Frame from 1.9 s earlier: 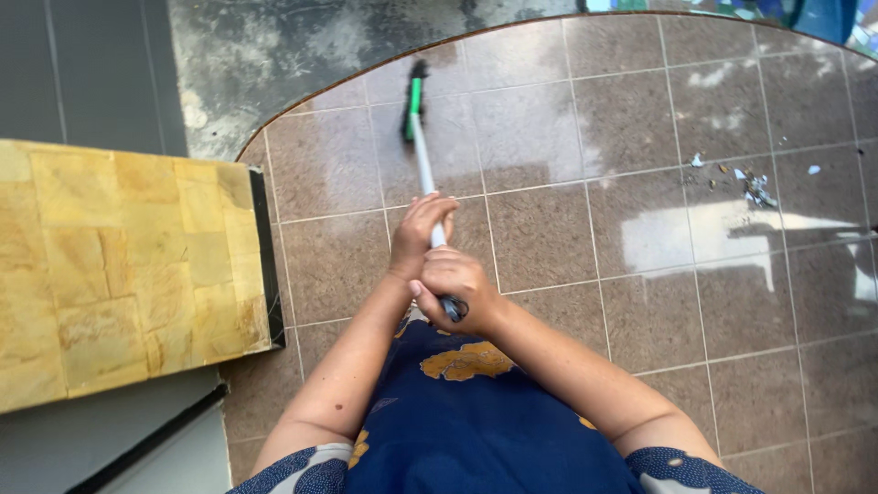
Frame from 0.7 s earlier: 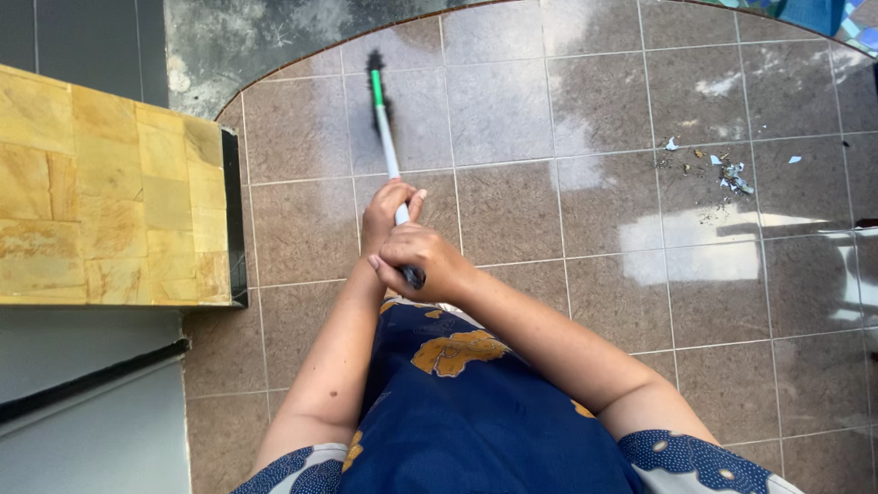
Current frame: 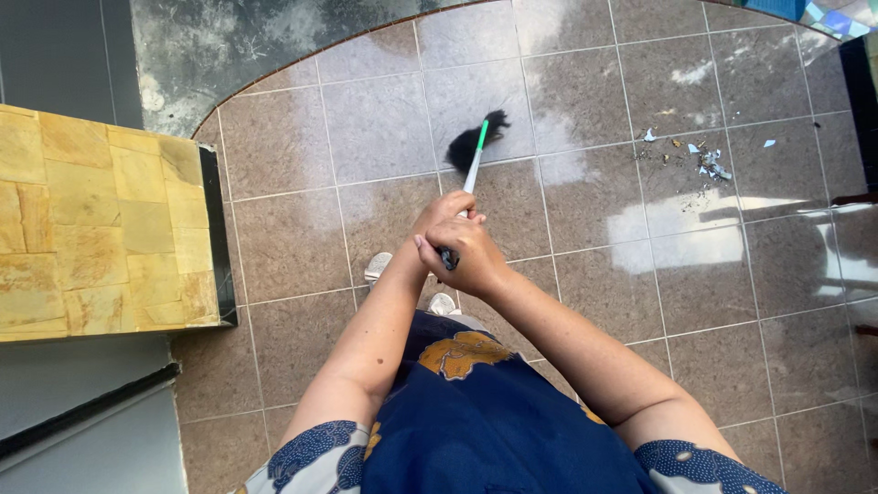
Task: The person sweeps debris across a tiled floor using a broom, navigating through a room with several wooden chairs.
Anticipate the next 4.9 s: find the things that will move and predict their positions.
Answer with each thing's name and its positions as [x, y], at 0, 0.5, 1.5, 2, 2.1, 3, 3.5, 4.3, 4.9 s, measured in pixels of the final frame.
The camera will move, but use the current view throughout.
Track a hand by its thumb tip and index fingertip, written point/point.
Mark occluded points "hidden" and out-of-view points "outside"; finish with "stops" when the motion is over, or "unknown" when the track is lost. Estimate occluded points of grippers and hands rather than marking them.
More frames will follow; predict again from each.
broom with green head and gray handle: [476, 162] [272, 79] [248, 52] [400, 100] [406, 104] [423, 189] [266, 238] [331, 296] [367, 338]
left hand: [479, 221]/[464, 217] [337, 158]/[324, 156] [323, 92]/[311, 110] [445, 147]/[427, 159] [452, 153]/[436, 164] [463, 248]/[463, 237] [347, 275]/[339, 273] [394, 341]/[384, 341] [432, 359]/[424, 363]
right hand: [421, 242]/[438, 253] [283, 203]/[305, 204] [271, 103]/[292, 114] [393, 149]/[409, 161] [395, 173]/[419, 176] [452, 264]/[462, 274] [310, 332]/[317, 341] [328, 415]/[337, 424] [406, 416]/[412, 426]

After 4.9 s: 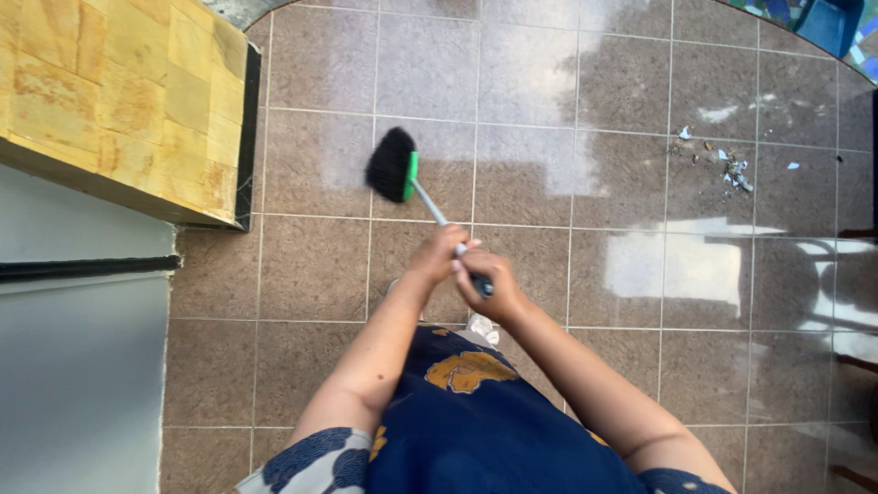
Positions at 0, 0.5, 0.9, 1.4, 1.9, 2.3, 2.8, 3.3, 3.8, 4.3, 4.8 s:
broom with green head and gray handle: [425, 199] [539, 198] [442, 244] [564, 249] [447, 284] [518, 305] [506, 329] [387, 404] [515, 420] [408, 447] [595, 434]
left hand: [475, 245]/[465, 249] [550, 258]/[540, 262] [492, 269]/[482, 274] [591, 289]/[584, 292] [500, 301]/[488, 308] [552, 313]/[548, 316] [525, 367]/[509, 360] [440, 399]/[426, 412] [517, 432]/[503, 427] [461, 435]/[455, 437] [596, 429]/[585, 430]
right hand: [457, 267]/[461, 278] [520, 310]/[529, 320] [495, 313]/[503, 322] [587, 318]/[591, 331] [513, 371]/[525, 378] [558, 346]/[563, 355] [476, 457]/[495, 465] [419, 493]/outside outside outside outside

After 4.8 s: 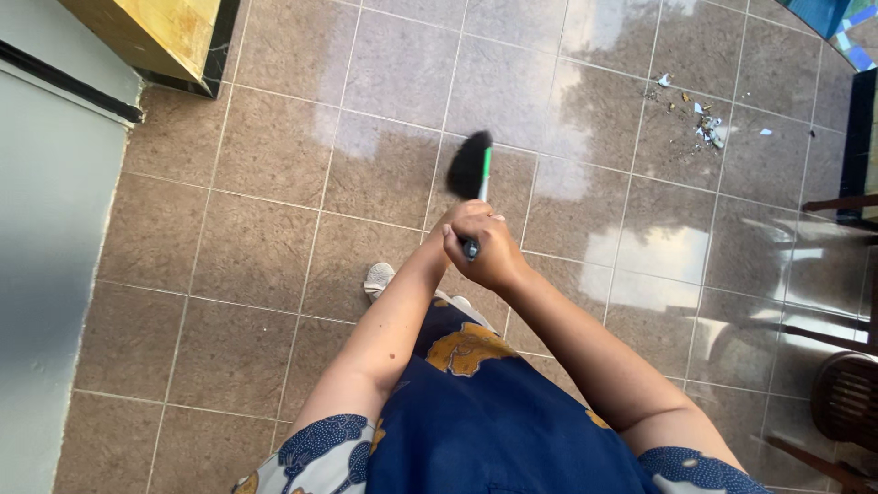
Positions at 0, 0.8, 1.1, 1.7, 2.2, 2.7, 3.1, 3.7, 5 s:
broom with green head and gray handle: [484, 182] [398, 254] [479, 222] [287, 367] [323, 382] [351, 400] [401, 419] [599, 346] [587, 372]
left hand: [498, 221]/[489, 225] [448, 262]/[443, 273] [499, 247]/[479, 257] [358, 350]/[356, 364] [401, 359]/[396, 369] [405, 393]/[398, 404] [459, 390]/[455, 399] [607, 360]/[595, 366] [607, 365]/[600, 375]
right hand: [448, 233]/[458, 245] [452, 295]/[460, 304] [460, 293]/[475, 303] [352, 452]/[361, 458] [386, 424]/[389, 430] outside [463, 465]/[468, 466] [605, 460]/[625, 468] [665, 457]/[669, 460]

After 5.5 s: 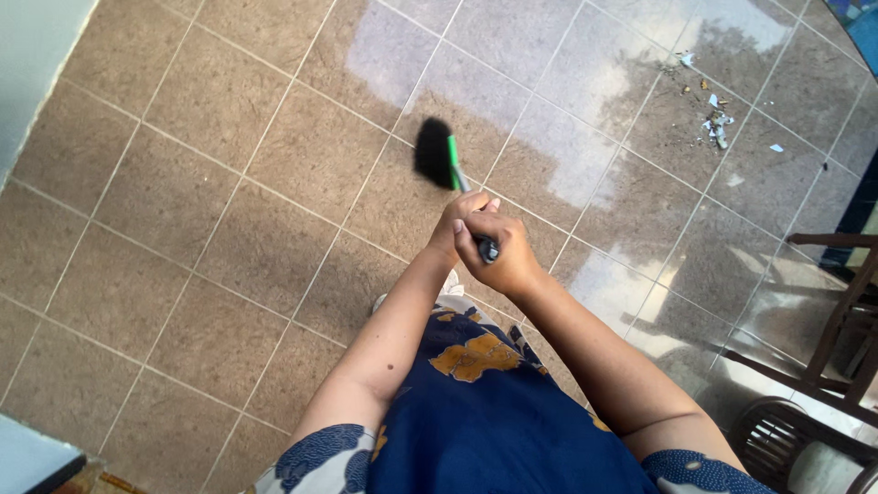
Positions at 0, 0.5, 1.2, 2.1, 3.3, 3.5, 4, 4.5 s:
broom with green head and gray handle: [460, 178] [406, 192] [343, 234] [430, 216] [419, 176] [492, 151] [392, 118] [385, 107]
left hand: [495, 202]/[483, 213] [458, 240]/[445, 246] [413, 294]/[419, 286] [360, 291]/[365, 248] [451, 270]/[465, 236] [491, 242]/[512, 215] [445, 201]/[448, 178] [408, 182]/[424, 161]
right hand: [459, 230]/[470, 244] [448, 386]/[424, 342] [388, 323]/[402, 302] [477, 314]/[482, 297] [469, 265]/[473, 249] [508, 245]/[514, 229] [461, 222]/[459, 200] [442, 188]/[444, 179]

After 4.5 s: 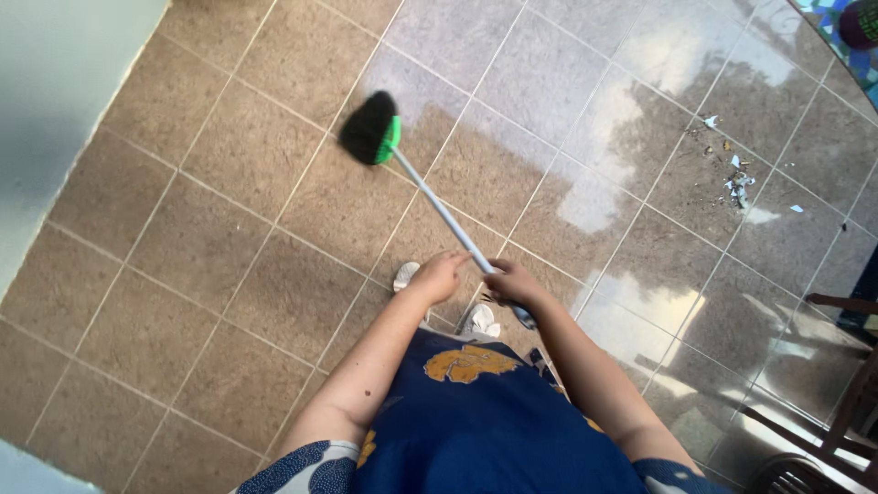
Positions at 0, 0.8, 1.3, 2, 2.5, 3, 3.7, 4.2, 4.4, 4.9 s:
broom with green head and gray handle: [432, 198] [430, 137] [380, 138] [596, 83] [403, 7] [482, 20] outside outside outside outside
left hand: [455, 274]/[470, 253] [434, 238]/[440, 199] [402, 221]/[409, 192] [493, 150]/[504, 114] [438, 108]/[422, 80] [421, 62]/[429, 35] [430, 29]/[437, 0] [419, 20]/[419, 8] [445, 5]/outside outside
right hand: [487, 279]/[486, 265] [451, 253]/[461, 232] [425, 217]/[427, 203] [567, 160]/[571, 159] [452, 105]/[447, 91] [498, 105]/[503, 101] [480, 66]/[501, 57] [423, 34]/[434, 34] [494, 55]/[499, 53] [580, 16]/[591, 16]

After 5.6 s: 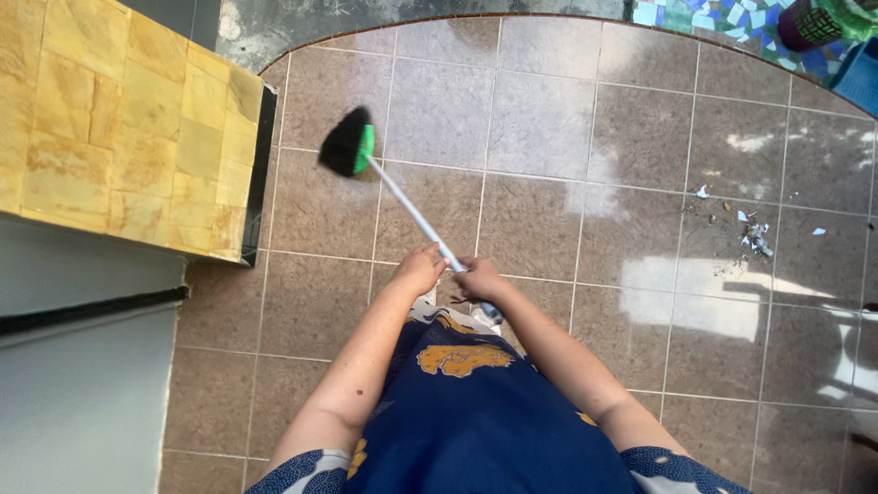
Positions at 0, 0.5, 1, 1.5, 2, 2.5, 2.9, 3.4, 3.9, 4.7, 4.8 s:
broom with green head and gray handle: [409, 207] [545, 189] [432, 135] [443, 110] [597, 102] [665, 116] [534, 92] [593, 194] [545, 157] [591, 231] [609, 222]
left hand: [447, 261]/[435, 243] [448, 233]/[446, 211] [451, 202]/[443, 182] [455, 175]/[447, 166] [528, 135]/[518, 125] [553, 134]/[550, 122] [532, 157]/[538, 149] [527, 171]/[535, 164] [506, 223]/[517, 216] [514, 215]/[528, 209] [529, 207]/[543, 201]
right hand: [455, 277]/[453, 261] [532, 252]/[533, 249] [452, 237]/[463, 215] [466, 183]/[467, 170] [588, 168]/[594, 159] [609, 188]/[633, 180] [495, 183]/[506, 179] [538, 247]/[555, 247] [478, 240]/[501, 231] [522, 260]/[543, 266] [536, 243]/[555, 253]

